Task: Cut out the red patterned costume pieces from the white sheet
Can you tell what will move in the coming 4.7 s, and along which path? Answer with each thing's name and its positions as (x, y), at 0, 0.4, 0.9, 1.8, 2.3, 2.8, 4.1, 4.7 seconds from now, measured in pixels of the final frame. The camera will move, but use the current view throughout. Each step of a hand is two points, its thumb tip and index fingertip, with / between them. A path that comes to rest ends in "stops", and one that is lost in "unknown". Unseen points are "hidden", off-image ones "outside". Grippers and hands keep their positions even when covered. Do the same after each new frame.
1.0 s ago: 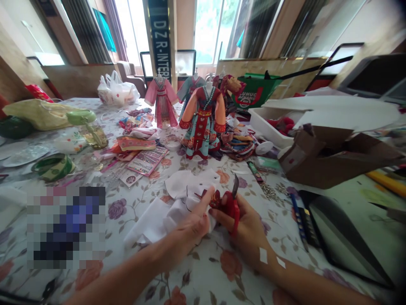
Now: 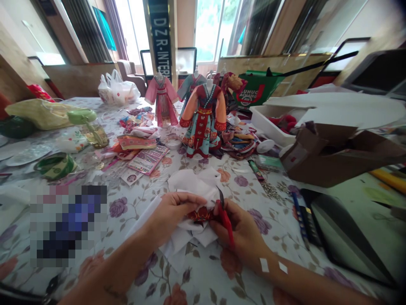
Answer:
red-handled scissors: (224, 215) (236, 212) (225, 233) stops
left hand: (203, 202)/(206, 202) (198, 197)/(198, 191) stops
right hand: (209, 222)/(217, 219) (221, 213)/(222, 218) (208, 232)/(221, 243) (209, 227)/(216, 238) (209, 226)/(215, 237) (210, 226)/(217, 239) stops

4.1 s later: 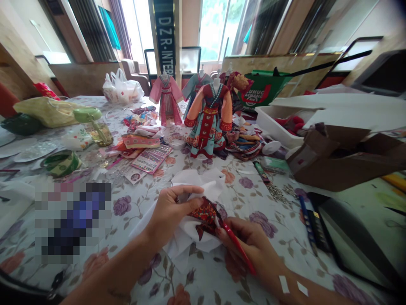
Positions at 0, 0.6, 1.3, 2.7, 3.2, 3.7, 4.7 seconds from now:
red-handled scissors: (230, 234) (230, 233) (229, 232) (251, 202) (255, 198) (256, 205) (221, 234)
white sheet with red patterned pieces: (192, 217) (192, 217) (192, 217) (195, 214) (194, 215) (188, 206) (189, 214)
left hand: (205, 200)/(203, 191) (205, 199)/(204, 191) (206, 202)/(205, 193) (194, 187)/(192, 188) (203, 199)/(205, 196) (188, 179)/(182, 169) (199, 192)/(195, 185)
right hand: (216, 227)/(222, 242) (216, 226)/(224, 241) (215, 225)/(221, 240) (225, 204)/(236, 207) (229, 200)/(239, 205) (245, 200)/(236, 210) (210, 233)/(221, 245)

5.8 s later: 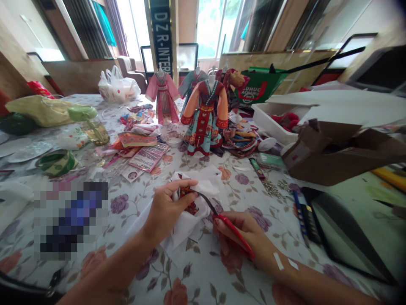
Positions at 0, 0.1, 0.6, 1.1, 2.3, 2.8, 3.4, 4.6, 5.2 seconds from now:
right hand: (213, 222)/(218, 238) (213, 223)/(218, 238) (214, 222)/(217, 238) (213, 223)/(219, 239) (213, 221)/(223, 240) stops

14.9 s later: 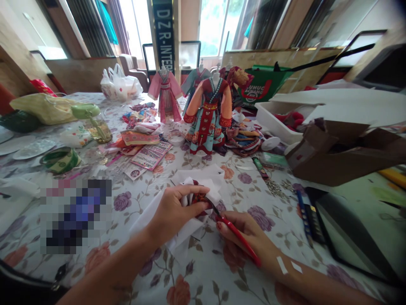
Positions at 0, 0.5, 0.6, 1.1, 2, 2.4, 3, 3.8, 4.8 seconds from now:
left hand: (210, 203)/(209, 190) (210, 204)/(210, 192) (210, 205)/(211, 192) (210, 205)/(210, 192) (210, 203)/(208, 188) (208, 198)/(205, 184) stops

